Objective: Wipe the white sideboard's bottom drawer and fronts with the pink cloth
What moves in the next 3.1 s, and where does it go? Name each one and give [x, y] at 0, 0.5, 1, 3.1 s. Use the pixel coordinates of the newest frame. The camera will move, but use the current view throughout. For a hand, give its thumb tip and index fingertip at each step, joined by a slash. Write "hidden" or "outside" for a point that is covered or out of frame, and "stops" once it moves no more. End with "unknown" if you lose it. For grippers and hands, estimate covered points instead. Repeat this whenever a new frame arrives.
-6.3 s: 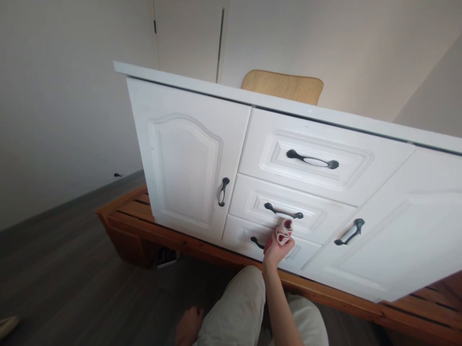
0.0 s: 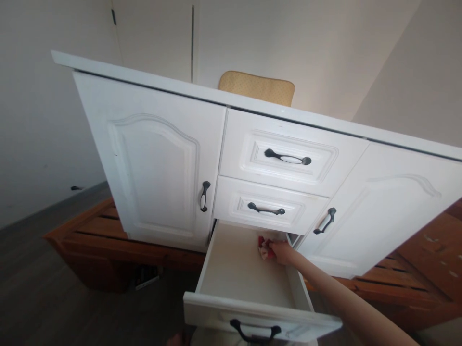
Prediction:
pink cloth: [266, 249] [245, 255] [216, 287] [276, 304]
right hand: [275, 261]/[268, 252] [243, 253]/[239, 244] [223, 290]/[211, 285] [285, 310]/[289, 312]

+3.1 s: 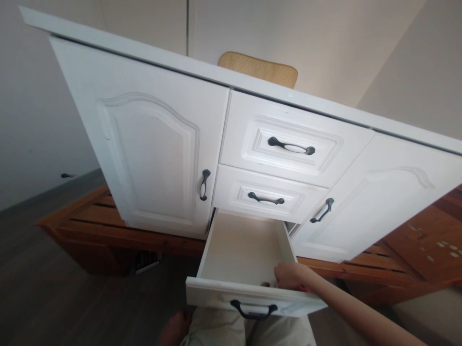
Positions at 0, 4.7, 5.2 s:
pink cloth: [273, 284] [282, 262] [318, 304]
right hand: [281, 289]/[284, 291] [292, 264]/[279, 254] [332, 316]/[329, 305]

